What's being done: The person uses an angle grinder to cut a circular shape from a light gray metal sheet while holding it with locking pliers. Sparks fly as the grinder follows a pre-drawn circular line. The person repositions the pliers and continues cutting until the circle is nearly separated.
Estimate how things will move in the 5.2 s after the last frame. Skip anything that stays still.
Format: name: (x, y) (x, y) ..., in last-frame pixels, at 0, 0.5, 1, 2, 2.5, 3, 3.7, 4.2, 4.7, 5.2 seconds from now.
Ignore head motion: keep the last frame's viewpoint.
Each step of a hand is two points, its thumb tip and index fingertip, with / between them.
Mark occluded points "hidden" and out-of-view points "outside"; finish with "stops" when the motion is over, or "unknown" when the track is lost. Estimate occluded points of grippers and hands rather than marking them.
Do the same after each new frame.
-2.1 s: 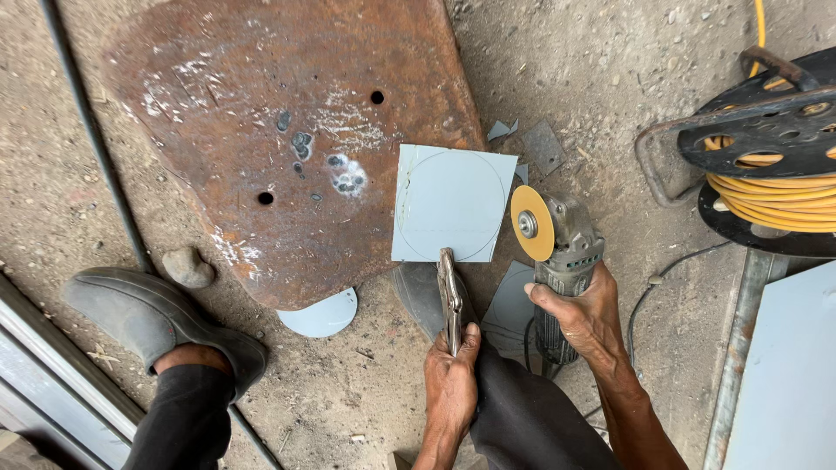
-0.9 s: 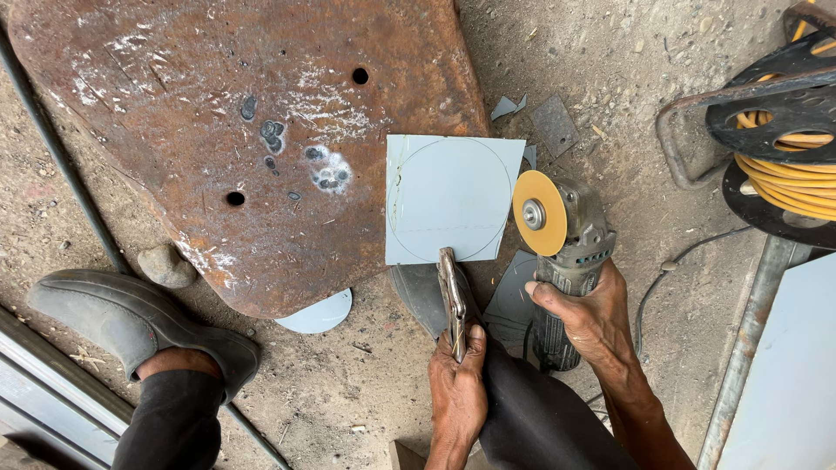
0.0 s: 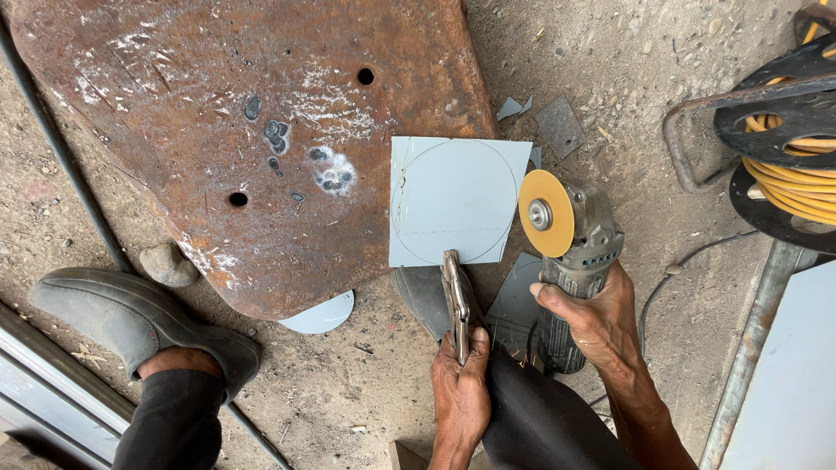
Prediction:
left hand: (478, 328)/(485, 349) (480, 328)/(485, 344) (480, 328)/(487, 343) (479, 328)/(484, 340) (465, 332)/(461, 348) (468, 334)/(465, 352) (469, 331)/(469, 346) stops

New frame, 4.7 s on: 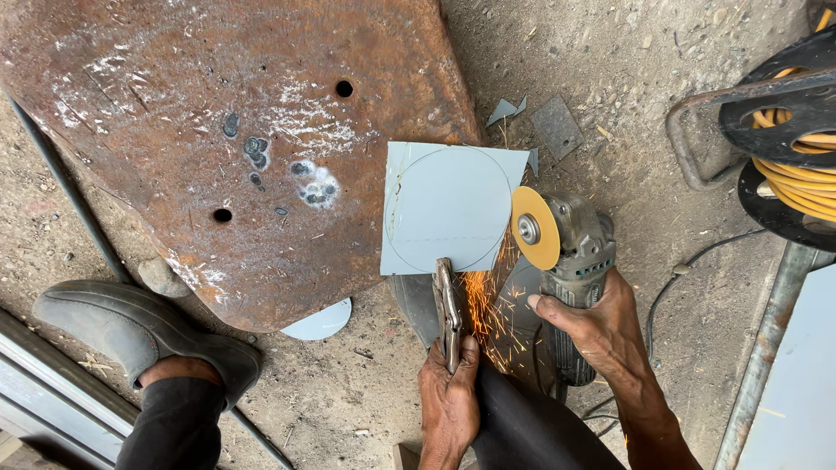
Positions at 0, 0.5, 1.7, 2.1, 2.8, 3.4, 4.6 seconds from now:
angle grinder with yellow disc: (572, 268) (577, 262) (583, 259) (583, 264) (591, 253) (595, 252) (609, 258)
right hand: (539, 302)/(558, 263) (545, 299)/(564, 260) (550, 298)/(566, 259) (552, 301)/(568, 262) (561, 293)/(571, 256) (566, 294)/(578, 253) (574, 294)/(584, 271)

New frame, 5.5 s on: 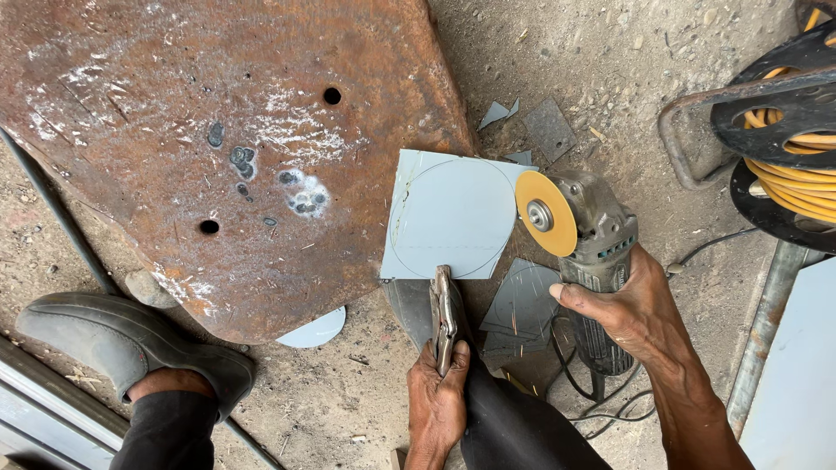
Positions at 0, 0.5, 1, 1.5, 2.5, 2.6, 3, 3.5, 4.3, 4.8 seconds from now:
right hand: (561, 296)/(575, 259) (564, 294)/(578, 254) (563, 294)/(580, 247) (567, 295)/(582, 250) (570, 294)/(580, 252) (568, 291)/(582, 254) (571, 289)/(583, 246) (570, 287)/(581, 249) (575, 284)/(585, 238) (574, 287)/(582, 254)

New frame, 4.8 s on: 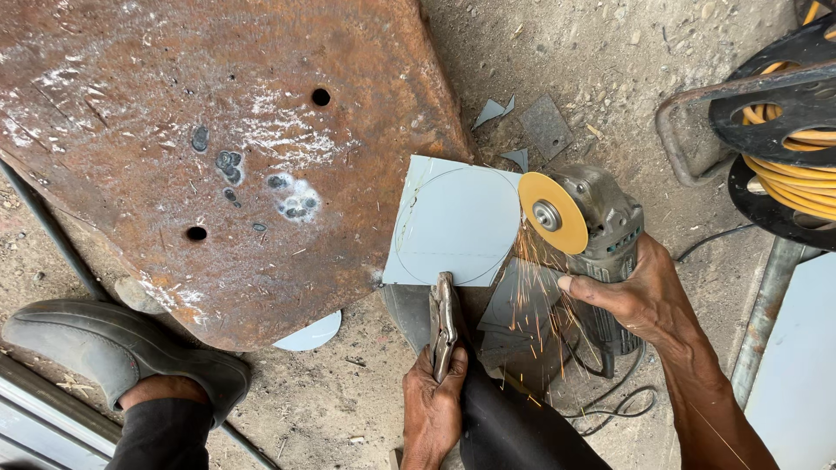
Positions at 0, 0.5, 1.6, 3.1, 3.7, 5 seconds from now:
angle grinder with yellow disc: (602, 240) (604, 239) (606, 238) (610, 235) (613, 234) (615, 229)
right hand: (571, 287)/(579, 252) (572, 281)/(582, 250) (576, 285)/(584, 245) (582, 279)/(588, 231) (584, 279)/(590, 226) (589, 270)/(594, 221)

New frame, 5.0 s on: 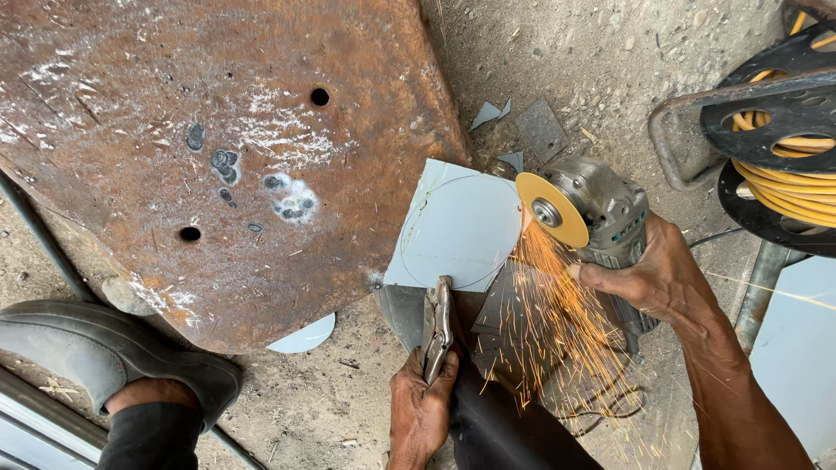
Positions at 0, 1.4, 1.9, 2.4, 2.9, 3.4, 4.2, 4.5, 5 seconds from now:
angle grinder with yellow disc: (609, 232) (614, 231) (610, 232) (610, 231) (611, 227) (615, 228) (616, 223) (618, 222) (615, 215)
right hand: (584, 272)/(588, 224) (588, 273)/(590, 220) (583, 274)/(591, 225) (586, 276)/(594, 221) (585, 269)/(594, 216) (593, 271)/(592, 216) (595, 266)/(596, 221) (597, 265)/(594, 208) (596, 262)/(601, 207)

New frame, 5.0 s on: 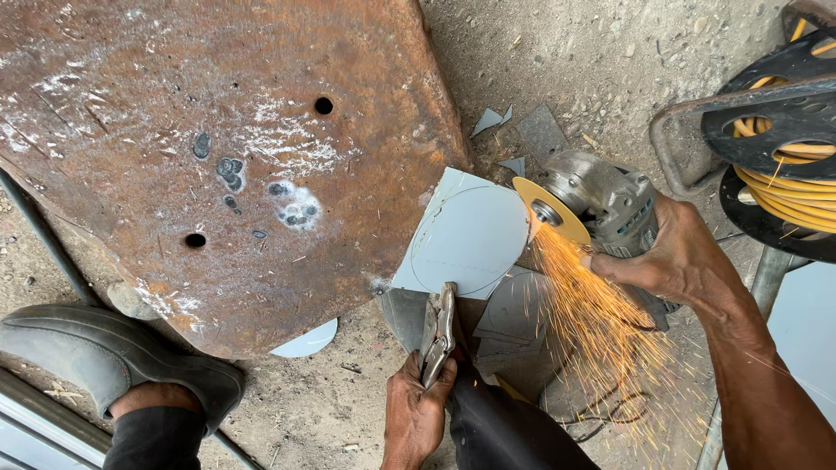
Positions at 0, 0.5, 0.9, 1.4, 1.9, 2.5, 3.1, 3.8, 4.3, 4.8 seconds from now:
angle grinder with yellow disc: (617, 221) (624, 223) (624, 218) (605, 199) (689, 261) (606, 268) (608, 249) (607, 247) (608, 240) (608, 260)
left hand: (450, 357)/(444, 376) (451, 356)/(444, 371) (452, 355)/(445, 378) (452, 366)/(450, 368) (452, 355)/(448, 368) (462, 361)/(462, 370) (460, 364)/(461, 363) (462, 364)/(462, 365) (461, 368)/(461, 370) (458, 373)/(458, 359)
right hand: (598, 268)/(602, 213) (605, 270)/(616, 207) (608, 266)/(622, 206) (599, 244)/(619, 183) (658, 317)/(665, 267) (579, 310)/(587, 268) (585, 287)/(589, 238) (587, 289)/(588, 238) (590, 282)/(587, 233) (589, 298)/(591, 257)

